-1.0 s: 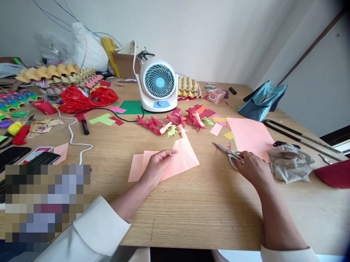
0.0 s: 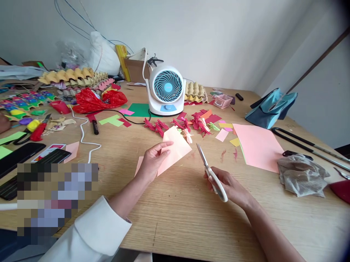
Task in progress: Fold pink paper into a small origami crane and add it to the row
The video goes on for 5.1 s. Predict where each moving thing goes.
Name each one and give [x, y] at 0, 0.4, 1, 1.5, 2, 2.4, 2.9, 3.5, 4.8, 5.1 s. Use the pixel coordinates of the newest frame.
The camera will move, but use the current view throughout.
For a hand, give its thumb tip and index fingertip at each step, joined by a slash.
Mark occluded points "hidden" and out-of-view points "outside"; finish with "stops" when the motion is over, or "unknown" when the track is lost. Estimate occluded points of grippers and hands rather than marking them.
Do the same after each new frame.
white-handled scissors: [211, 173] [207, 181] stops
folded pink paper: [175, 148] [174, 148] [179, 153] [179, 153] [179, 153] [178, 153] [178, 153] [178, 153] [179, 155] [180, 156]
left hand: [171, 151]/[172, 143] [171, 150]/[170, 140] [176, 155]/[176, 145] [176, 155]/[177, 145] [176, 154]/[177, 145] [176, 154]/[176, 145] [174, 155]/[175, 145] [175, 155]/[174, 144] [177, 156]/[177, 145] [179, 158]/[179, 146]
right hand: [205, 177]/[208, 184] [201, 186]/[208, 192] stops

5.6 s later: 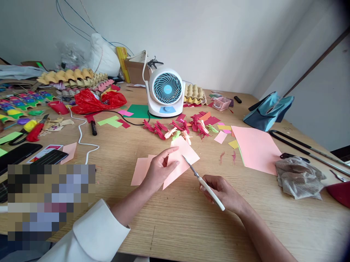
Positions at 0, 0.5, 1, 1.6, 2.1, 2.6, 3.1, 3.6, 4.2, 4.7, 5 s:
folded pink paper: [179, 159] [179, 160] [182, 163] [182, 163] [183, 165] [181, 167] [183, 172] [182, 176] [181, 178] [184, 184] [184, 184]
left hand: [179, 161]/[179, 149] [181, 158]/[175, 163] [184, 162]/[176, 169] [184, 163]/[179, 168] [186, 164]/[179, 170] [186, 164]/[183, 167] [187, 167]/[186, 170] [189, 168]/[188, 169] [184, 162]/[173, 172] [186, 165]/[175, 175] [183, 165]/[171, 172]

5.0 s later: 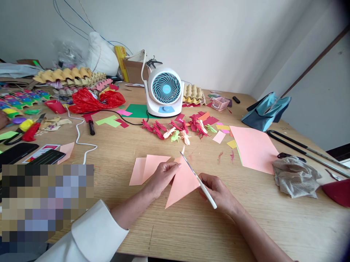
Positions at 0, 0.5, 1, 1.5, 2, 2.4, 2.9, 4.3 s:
white-handled scissors: [199, 180] [206, 171] [209, 166] [210, 165] [202, 167] [200, 169] [201, 168] [225, 159]
folded pink paper: [183, 183] [186, 182] [193, 180] [192, 171] [188, 166] [186, 167] stops
folded pink paper: [145, 168] [145, 168] [145, 168] [145, 168] [145, 168] [149, 165] [147, 166] [199, 152]
left hand: [181, 165]/[169, 171] [187, 168]/[174, 177] [182, 172]/[186, 172] [189, 186]/[193, 178] [183, 173]/[185, 165] [166, 163]/[164, 156] [163, 162]/[163, 161] [178, 158]/[171, 152]
right hand: [194, 185]/[203, 193] [195, 181]/[199, 178] [201, 176]/[205, 172] [204, 172]/[209, 171] [202, 174]/[205, 174] [200, 176]/[203, 176] [201, 175]/[204, 176] [209, 167]/[214, 163]

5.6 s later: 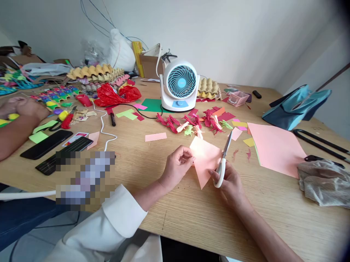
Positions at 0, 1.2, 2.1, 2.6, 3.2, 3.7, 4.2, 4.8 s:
white-handled scissors: [223, 162] [226, 160] [221, 161] [212, 170] [212, 177] stops
folded pink paper: [206, 159] [206, 161] [199, 157] [183, 147] [182, 142] [184, 143] [190, 147] [189, 148]
left hand: [195, 158]/[192, 158] [196, 161]/[203, 162] [190, 156]/[196, 154] [178, 145]/[180, 141] [180, 144]/[178, 133] [182, 145]/[179, 135] [187, 151]/[186, 140] [186, 151]/[186, 140]
right hand: [210, 170]/[218, 171] [211, 169]/[220, 170] [208, 170]/[213, 167] [208, 177]/[213, 182] [207, 181]/[214, 188] stops

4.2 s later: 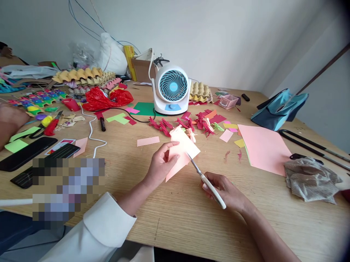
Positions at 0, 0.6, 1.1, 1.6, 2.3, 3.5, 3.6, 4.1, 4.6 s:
folded pink paper: [182, 151] [182, 152] [181, 151] [181, 152] [185, 156] [188, 158] [188, 158] [188, 160] [188, 164]
left hand: [179, 155]/[179, 144] [179, 156]/[179, 144] [178, 154]/[178, 143] [179, 154]/[178, 144] [183, 159]/[182, 149] [184, 162]/[184, 157] [184, 162]/[184, 157] [181, 157]/[181, 155] [184, 160]/[184, 159]

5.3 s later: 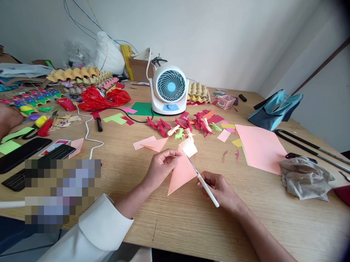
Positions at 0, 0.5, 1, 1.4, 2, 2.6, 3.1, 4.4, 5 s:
white-handled scissors: [202, 180] [202, 181] [201, 180] [202, 181] [204, 171] [218, 167] [218, 167] [221, 170] [221, 170]
folded pink paper: [155, 145] [155, 145] [155, 145] [155, 145] [155, 145] [155, 145] hidden [133, 144] [125, 138]
folded pink paper: [183, 171] [184, 177] [184, 178] [186, 181] [185, 179] [182, 176] [164, 156] [151, 150] [137, 139]
pink paper strip: hidden hidden hidden hidden [155, 156] [155, 156] hidden [159, 163] [151, 163]
left hand: [180, 157]/[181, 156] [183, 161]/[185, 161] [183, 162]/[185, 162] [184, 164]/[187, 164] [184, 164]/[186, 162] [182, 166]/[178, 159] [165, 144]/[163, 148] [146, 138]/[145, 139] [126, 128]/[126, 127]
right hand: [197, 184]/[203, 190] [197, 183]/[202, 189] [196, 182]/[203, 189] [196, 182]/[203, 189] [201, 175]/[206, 182] [219, 171]/[222, 170] [221, 164]/[222, 167] [161, 169]/[166, 160] [156, 167]/[156, 157]

